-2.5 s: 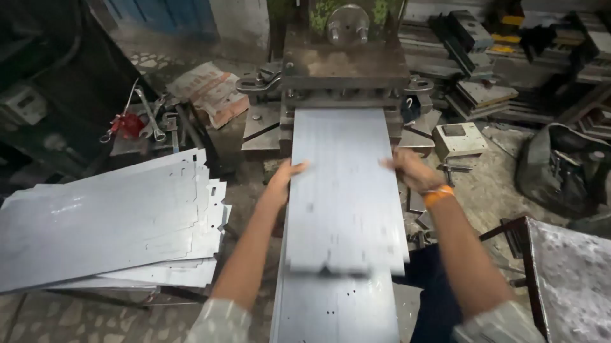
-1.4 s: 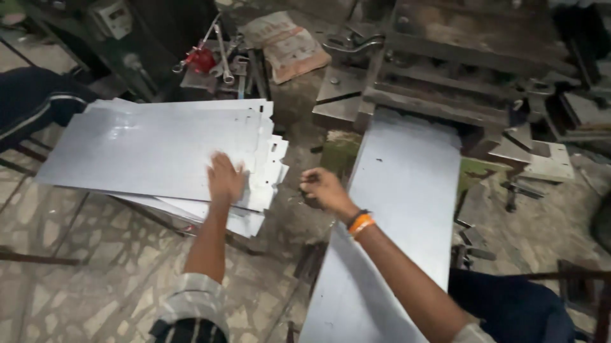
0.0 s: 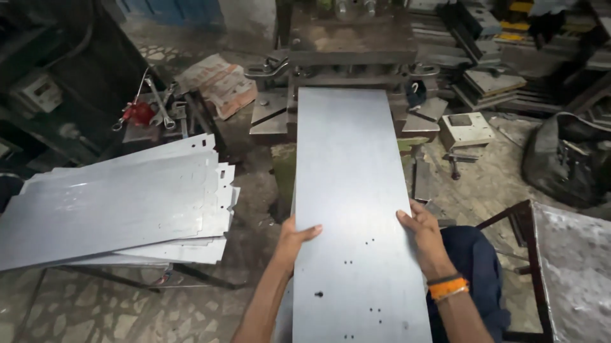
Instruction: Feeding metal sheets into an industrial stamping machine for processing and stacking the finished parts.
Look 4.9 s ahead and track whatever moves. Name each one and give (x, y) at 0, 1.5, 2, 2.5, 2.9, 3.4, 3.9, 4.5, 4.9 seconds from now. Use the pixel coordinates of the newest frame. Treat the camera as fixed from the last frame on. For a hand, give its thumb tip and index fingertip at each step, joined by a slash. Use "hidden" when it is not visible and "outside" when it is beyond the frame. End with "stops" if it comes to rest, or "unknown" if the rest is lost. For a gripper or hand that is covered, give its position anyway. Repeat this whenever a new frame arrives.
punched metal sheet: (355, 219) (357, 144) (353, 148) (344, 162) (322, 215) stops
punched metal sheet: (110, 208) (110, 208) (110, 208) (110, 208) (110, 208) (94, 216) (117, 214) (285, 235) (346, 225)
left hand: (325, 231)/(316, 217) (325, 121)/(318, 120) (322, 123)/(315, 121) (314, 137)/(309, 133) (238, 149)/(236, 149) (198, 213)/(177, 206) (110, 261)/(138, 265) (234, 249)/(227, 239) (274, 205)/(266, 193)
right hand: (400, 214)/(401, 200) (389, 115)/(392, 113) (386, 116)/(391, 114) (387, 135)/(395, 126) (369, 136)/(369, 132) (214, 202)/(230, 191) (214, 204)/(222, 197) (385, 205)/(355, 211) (395, 203)/(395, 192)

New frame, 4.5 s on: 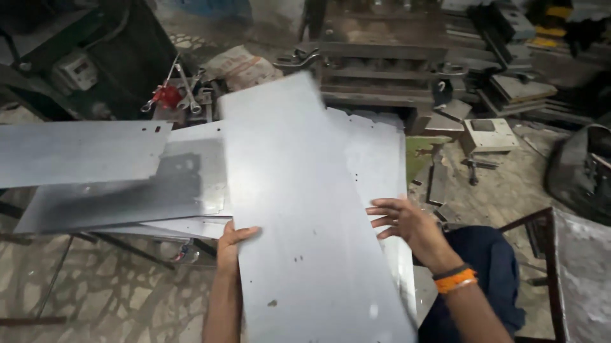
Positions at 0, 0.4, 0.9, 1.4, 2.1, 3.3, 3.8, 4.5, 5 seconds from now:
punched metal sheet: (301, 224) (365, 217) (382, 202) (385, 159) (381, 139) (374, 142) (368, 199) (365, 222) (359, 214)
left hand: (252, 232)/(245, 223) (295, 192)/(287, 180) (295, 204)/(303, 198) (330, 138)/(332, 135) (346, 118)/(340, 115) (341, 118)/(335, 115) (324, 145)/(325, 143) (315, 159)/(306, 157) (324, 171)/(313, 155)
right hand: (409, 198)/(375, 203) (417, 198)/(417, 188) (429, 184)/(427, 172) (435, 108)/(425, 116) (416, 107)/(422, 108) (409, 121)/(415, 116) (427, 152)/(411, 156) (388, 167)/(393, 157) (352, 181)/(357, 164)

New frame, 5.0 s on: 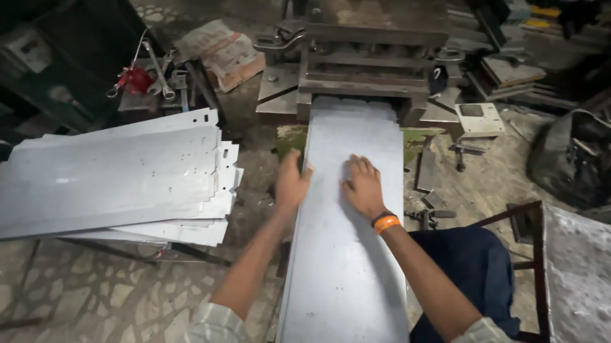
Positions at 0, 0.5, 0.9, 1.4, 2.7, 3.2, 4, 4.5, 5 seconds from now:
punched metal sheet: (349, 219) (374, 243) (374, 243) (374, 243) (374, 243) (374, 243) (374, 243) (374, 243) hidden
punched metal sheet: (113, 181) (90, 194) (152, 202) (304, 239) (411, 134) (400, 129) (384, 133) (381, 141) (353, 191)
left hand: (311, 172)/(298, 154) (238, 205)/(218, 192) (150, 221)/(173, 225) (255, 275)/(252, 263) (346, 124)/(339, 117) (349, 116)/(342, 112) (345, 116)/(338, 112) (346, 121)/(338, 114) (290, 153)/(283, 147)
right hand: (342, 183)/(347, 163) (254, 195)/(264, 192) (248, 208)/(252, 207) (387, 216)/(359, 214) (426, 119)/(426, 112) (423, 104)/(425, 101) (415, 105)/(417, 101) (416, 111)/(418, 107) (424, 157)/(425, 159)

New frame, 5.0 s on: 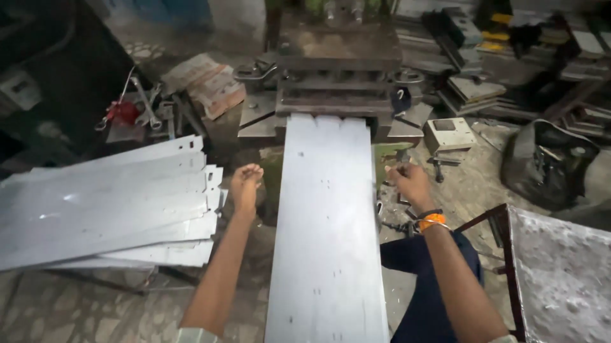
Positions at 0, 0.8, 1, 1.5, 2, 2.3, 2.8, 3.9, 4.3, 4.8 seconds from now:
punched metal sheet: (103, 217) (117, 203) (144, 199) (269, 228) (326, 218) (355, 206) (345, 153) (344, 155) (344, 158) (339, 179)
left hand: (262, 173)/(255, 167) (220, 209)/(208, 199) (131, 234)/(142, 248) (213, 250)/(210, 238) (291, 250)/(290, 232) (303, 205)/(308, 198) (314, 132)/(309, 127) (312, 134)/(307, 130) (314, 133)/(308, 131) (301, 160)/(297, 163)
right hand: (389, 172)/(391, 174) (236, 205)/(245, 207) (225, 206)/(231, 203) (341, 204)/(318, 206) (387, 243)/(382, 231) (405, 218)/(407, 202) (386, 130)/(388, 127) (380, 131)/(383, 128) (381, 132)/(385, 128) (382, 169)/(388, 169)

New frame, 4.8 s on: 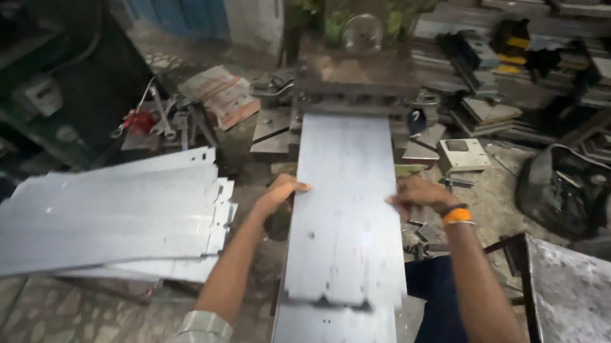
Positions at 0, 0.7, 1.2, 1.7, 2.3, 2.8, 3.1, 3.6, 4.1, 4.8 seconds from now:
punched metal sheet: (346, 208) (339, 276) stops
punched metal sheet: (107, 217) (81, 231) (149, 232) (307, 247) (371, 193) (369, 159) (370, 159) (366, 161) (357, 163) (361, 169)
left hand: (307, 187)/(303, 190) (214, 237)/(195, 225) (146, 247)/(149, 252) (260, 283)/(260, 267) (308, 174)/(311, 174) (320, 148)/(315, 143) (322, 148)/(317, 143) (322, 148)/(317, 143) (320, 146)/(315, 142) (325, 151)/(319, 146)
right hand: (391, 202)/(397, 202) (236, 227)/(242, 225) (243, 247)/(251, 242) (364, 239)/(358, 231) (402, 165)/(400, 162) (393, 141)/(394, 133) (394, 142)/(395, 134) (394, 144)/(395, 139) (390, 146)/(392, 142) (389, 146)/(391, 146)

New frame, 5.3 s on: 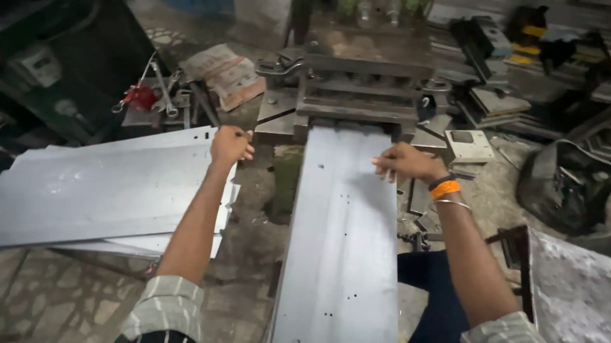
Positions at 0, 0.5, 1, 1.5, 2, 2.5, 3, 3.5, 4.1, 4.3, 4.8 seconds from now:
punched metal sheet: (107, 195) (109, 195) (169, 185) (277, 238) (364, 224) (383, 208) (369, 177) (366, 155) (370, 154) (366, 153) (362, 156)
left hand: (257, 140)/(253, 140) (236, 195)/(217, 188) (150, 209)/(162, 220) (212, 229)/(204, 218) (325, 230)/(324, 210) (336, 193)/(341, 192) (334, 153)/(331, 156) (338, 124)/(334, 123) (337, 125)/(333, 124) (335, 124)/(329, 124) (332, 126)/(328, 126)
right hand: (377, 162)/(379, 173) (252, 197)/(262, 191) (257, 189)/(261, 192) (358, 188)/(338, 198) (414, 219)/(414, 228) (441, 207)/(439, 203) (422, 142)/(420, 140) (411, 115)/(412, 114) (412, 119)/(414, 119) (409, 121)/(410, 122) (405, 121)/(409, 121)

